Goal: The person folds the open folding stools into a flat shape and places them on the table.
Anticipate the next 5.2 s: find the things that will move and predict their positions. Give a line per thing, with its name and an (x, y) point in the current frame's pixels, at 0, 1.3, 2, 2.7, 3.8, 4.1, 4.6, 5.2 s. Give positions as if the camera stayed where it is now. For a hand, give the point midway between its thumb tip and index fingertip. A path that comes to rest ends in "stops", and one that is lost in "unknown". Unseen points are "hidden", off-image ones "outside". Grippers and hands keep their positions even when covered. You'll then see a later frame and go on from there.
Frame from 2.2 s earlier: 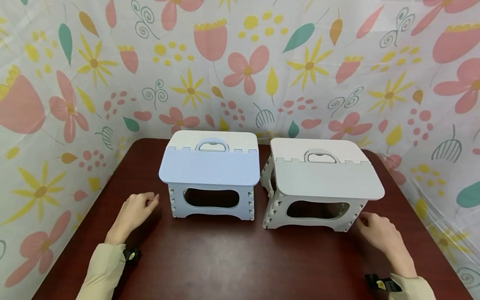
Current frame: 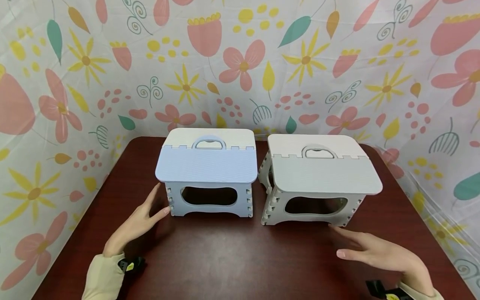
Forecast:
right hand: (342, 238) (301, 227) (279, 222) (267, 217) (256, 204) (253, 199) (250, 196) (248, 198)

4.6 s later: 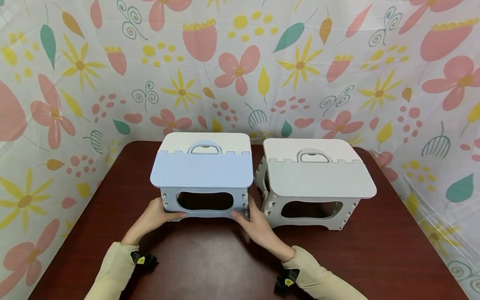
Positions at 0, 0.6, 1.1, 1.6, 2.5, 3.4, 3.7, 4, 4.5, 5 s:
right hand: (246, 200) (245, 202) (242, 201) (238, 202) (239, 204) stops

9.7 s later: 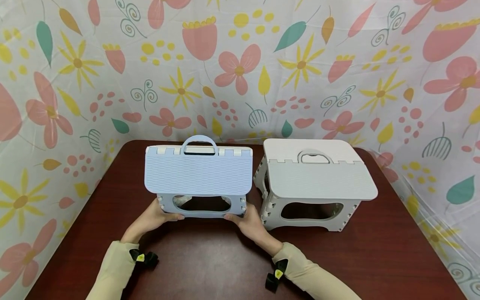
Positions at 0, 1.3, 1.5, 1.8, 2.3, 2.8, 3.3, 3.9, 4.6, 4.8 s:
left hand: (190, 203) (190, 203) (190, 203) (190, 203) (189, 203) (190, 203) (190, 202) (191, 202) (187, 209) (184, 212)

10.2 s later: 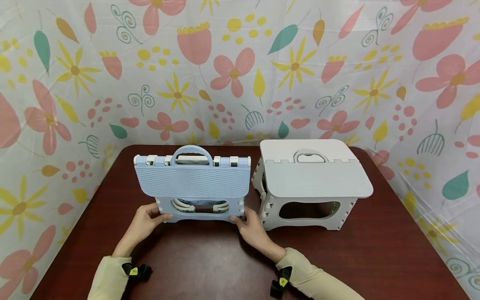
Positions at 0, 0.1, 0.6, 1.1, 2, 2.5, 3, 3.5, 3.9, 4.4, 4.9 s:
left hand: (181, 211) (181, 211) (180, 209) (178, 209) (178, 210) (175, 210) (178, 200) (181, 204) stops
right hand: (237, 213) (237, 212) (243, 207) (242, 208) (243, 208) (249, 209) (249, 209) (247, 202) stops

